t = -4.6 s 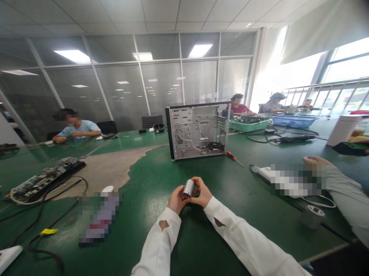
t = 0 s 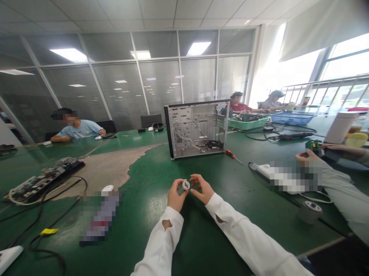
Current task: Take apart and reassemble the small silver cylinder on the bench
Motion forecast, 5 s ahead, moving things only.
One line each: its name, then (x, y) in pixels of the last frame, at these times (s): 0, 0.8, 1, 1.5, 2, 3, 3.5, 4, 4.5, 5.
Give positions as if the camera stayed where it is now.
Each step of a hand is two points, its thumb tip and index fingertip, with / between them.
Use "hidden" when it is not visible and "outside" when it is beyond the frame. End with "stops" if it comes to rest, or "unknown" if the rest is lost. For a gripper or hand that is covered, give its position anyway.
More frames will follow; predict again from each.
small silver cylindrical motor: (186, 186) (186, 186) (186, 187) (186, 188) (181, 187) (180, 187) (182, 189) (196, 197) (219, 197) (249, 197)
left hand: (188, 191)/(186, 182) (186, 191)/(187, 182) (186, 192)/(188, 183) (187, 192)/(189, 184) (183, 190)/(181, 183) (176, 195)/(178, 183) (176, 195)/(177, 182) (181, 194)/(180, 182) stops
right hand: (193, 192)/(191, 177) (192, 190)/(189, 186) (192, 190)/(190, 188) (193, 190)/(192, 188) (198, 190)/(197, 189) (203, 182)/(201, 178) (199, 185)/(196, 178) (196, 201)/(190, 194) (257, 196)/(253, 187) (261, 198)/(253, 186)

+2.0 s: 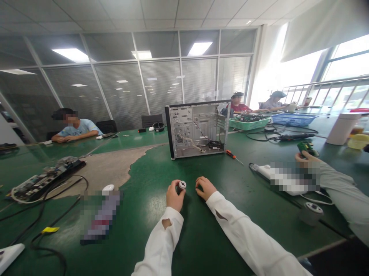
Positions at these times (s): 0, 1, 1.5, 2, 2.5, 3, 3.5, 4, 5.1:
small silver cylindrical motor: (181, 187) (181, 187) (182, 189) (196, 197) (218, 198) (247, 198) (284, 199) stops
left hand: (183, 191)/(181, 183) (177, 195)/(178, 183) (176, 195)/(177, 182) (181, 194)/(181, 182) stops
right hand: (198, 190)/(197, 189) (204, 182)/(202, 178) (199, 185)/(197, 178) (196, 201)/(190, 194) (257, 197)/(253, 188) (262, 198)/(253, 187) (202, 193)/(193, 189) (240, 192)/(235, 190) (288, 191)/(288, 190)

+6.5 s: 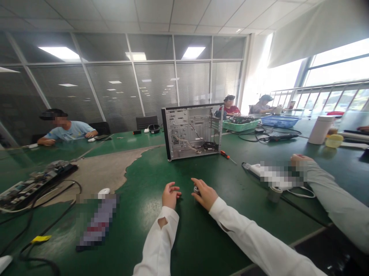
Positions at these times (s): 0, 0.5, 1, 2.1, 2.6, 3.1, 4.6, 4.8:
small silver cylindrical motor: (197, 191) (186, 188) stops
left hand: (176, 194)/(174, 183) (185, 198)/(184, 183) unknown
right hand: (195, 194)/(192, 179) (192, 195)/(188, 178) (190, 192)/(186, 184) (187, 201)/(186, 180) stops

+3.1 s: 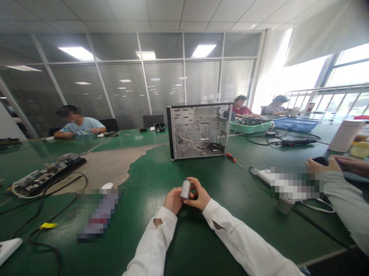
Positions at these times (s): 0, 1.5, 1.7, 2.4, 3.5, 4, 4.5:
left hand: (182, 189)/(189, 186) (188, 188)/(186, 188) (186, 186)/(186, 187) (183, 184)/(193, 187) (186, 187)/(187, 188) (183, 185)/(191, 188) (194, 196)/(192, 190)
right hand: (186, 203)/(188, 180) (187, 205)/(188, 181) (189, 205)/(188, 181) (188, 202)/(189, 180) (187, 206)/(187, 181) (188, 204)/(187, 181) (195, 199)/(185, 184)

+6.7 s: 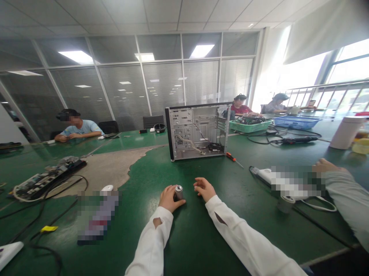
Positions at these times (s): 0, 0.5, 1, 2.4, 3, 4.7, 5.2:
small silver cylindrical motor: (179, 192) (182, 193) (186, 193) (176, 190) (185, 197) (304, 216) (304, 216)
left hand: (184, 202)/(179, 187) (186, 202)/(185, 193) (190, 203)/(189, 194) (171, 197)/(176, 189) (181, 201)/(185, 194) (184, 199)/(187, 195) outside
right hand: (196, 188)/(195, 180) (189, 191)/(187, 187) (190, 191)/(187, 189) (203, 185)/(202, 182) (191, 201)/(187, 189) (229, 220)/(222, 209) unknown

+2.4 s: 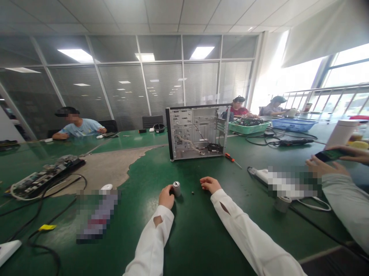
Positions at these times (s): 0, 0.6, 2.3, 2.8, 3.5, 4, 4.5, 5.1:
small silver cylindrical motor: (176, 189) (186, 195) (302, 214) stops
left hand: (171, 197)/(176, 188) (181, 200)/(185, 193) (185, 197)/(189, 193) outside (176, 178)/(178, 178) (173, 190)/(175, 189) stops
right hand: (203, 185)/(201, 181) (190, 200)/(187, 189) (228, 219)/(221, 208) unknown

